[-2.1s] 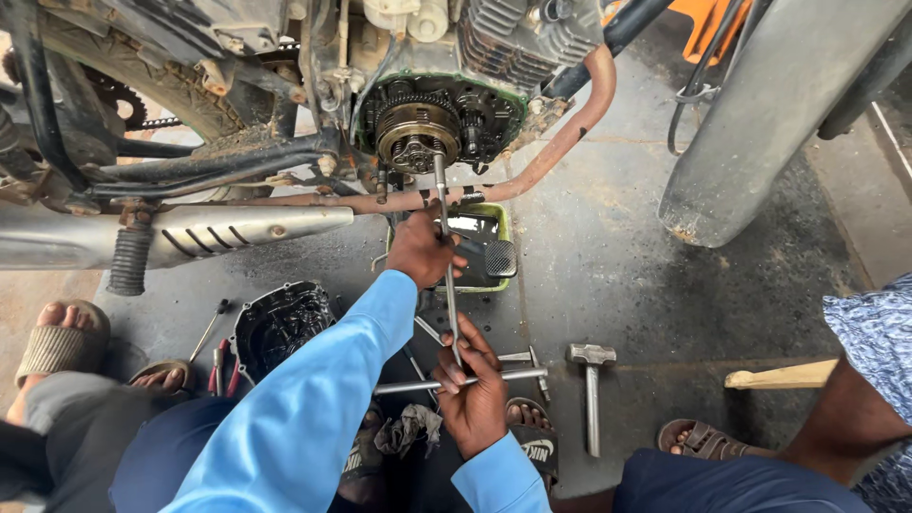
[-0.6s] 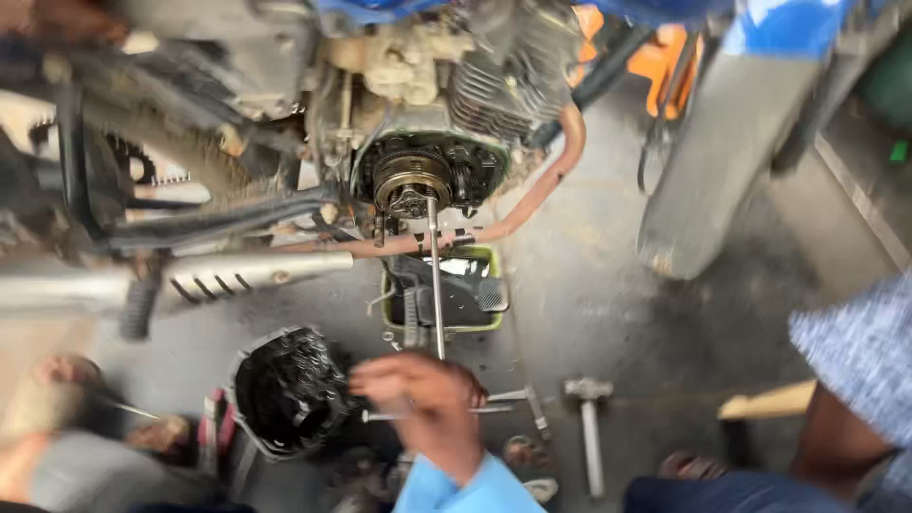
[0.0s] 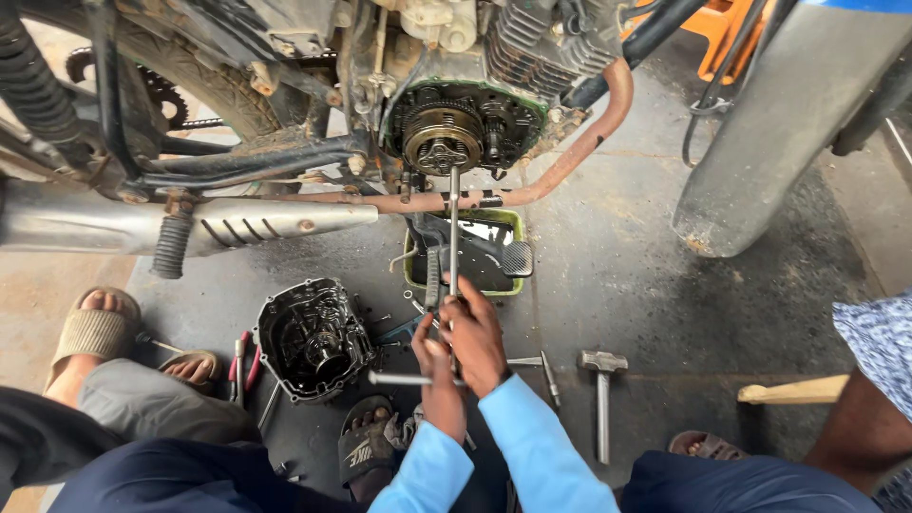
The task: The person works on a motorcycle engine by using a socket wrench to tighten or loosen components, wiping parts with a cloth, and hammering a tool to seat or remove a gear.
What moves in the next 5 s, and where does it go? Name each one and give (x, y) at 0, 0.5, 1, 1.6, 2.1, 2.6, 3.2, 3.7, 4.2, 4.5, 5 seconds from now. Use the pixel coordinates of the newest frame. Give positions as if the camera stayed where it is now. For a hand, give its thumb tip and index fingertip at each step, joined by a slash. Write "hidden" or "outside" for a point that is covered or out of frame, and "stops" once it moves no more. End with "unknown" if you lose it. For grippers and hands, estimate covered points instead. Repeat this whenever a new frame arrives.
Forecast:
steel T-handle socket wrench: (455, 278) (446, 273) (443, 273) (441, 273) (445, 261) (425, 283) (455, 280) stops
left hand: (429, 340)/(432, 316) (484, 369)/(449, 318) (500, 388)/(451, 323) (473, 360)/(451, 367) (479, 379)/(479, 363) (398, 342)/(420, 342) (490, 376)/(469, 356) (485, 378)/(468, 352) (473, 387)/(466, 355) (473, 386)/(465, 357) (480, 376)/(462, 372)
right hand: (445, 299)/(442, 275) (454, 279)/(428, 261) (454, 279)/(427, 261) (455, 289)/(444, 265) (259, 423)/(284, 386) (414, 307)/(427, 264) (459, 290)/(450, 259) (458, 288)/(447, 260) (460, 288)/(451, 262) (459, 284)/(450, 259) (556, 322)/(519, 307)

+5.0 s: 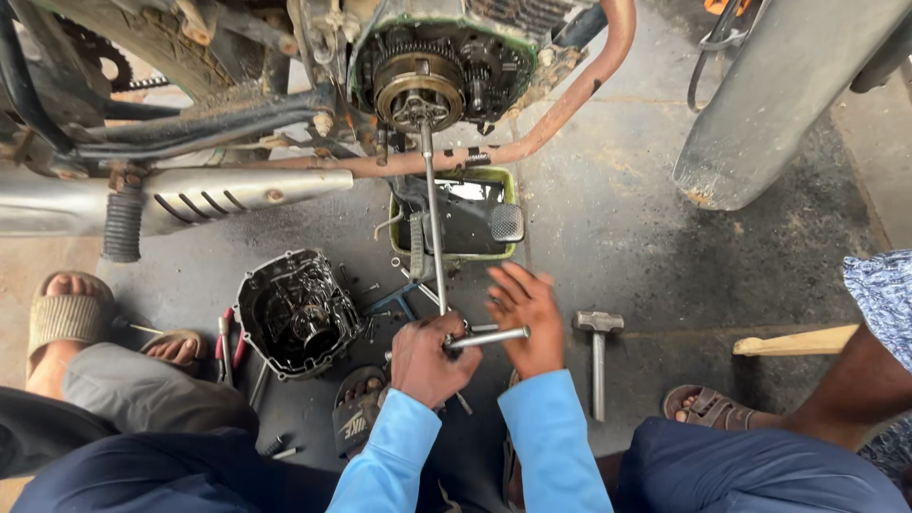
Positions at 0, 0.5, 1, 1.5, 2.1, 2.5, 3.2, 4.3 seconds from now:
steel T-handle socket wrench: (436, 239) (410, 280) (420, 243) (416, 238) (402, 229) (402, 220) (414, 245) (410, 244)
left hand: (472, 343)/(453, 341) (452, 329)/(452, 340) (444, 308)/(454, 333) (466, 335)/(444, 328) (452, 325)/(419, 337) (454, 338)/(440, 342) (389, 309)/(394, 287) (367, 372)/(449, 383)
right hand: (549, 282)/(510, 268) (230, 491)/(202, 478) (416, 263)/(415, 230) (428, 252)/(411, 219) (528, 265)/(484, 253) (592, 293)/(545, 279) (419, 263)/(397, 267) (417, 271)/(391, 254)

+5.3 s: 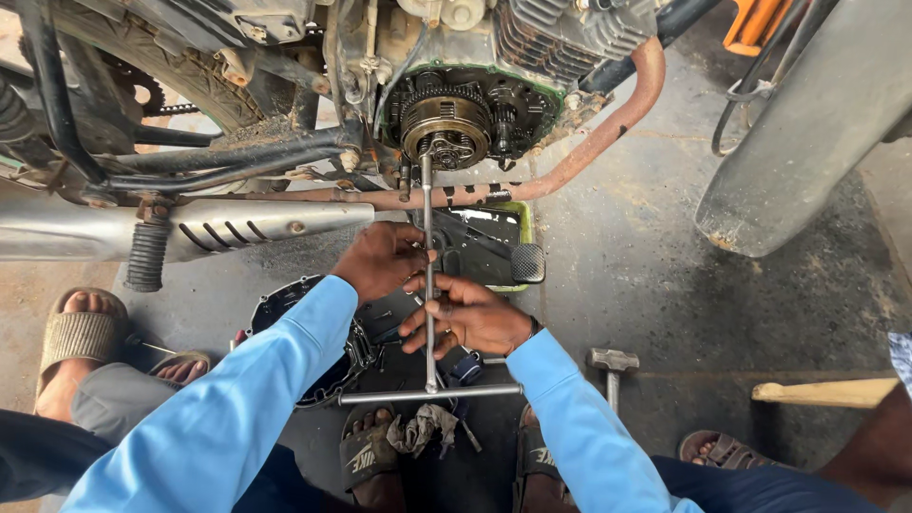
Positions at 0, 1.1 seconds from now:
left hand: (428, 260)/(419, 243) (431, 253)/(417, 222)

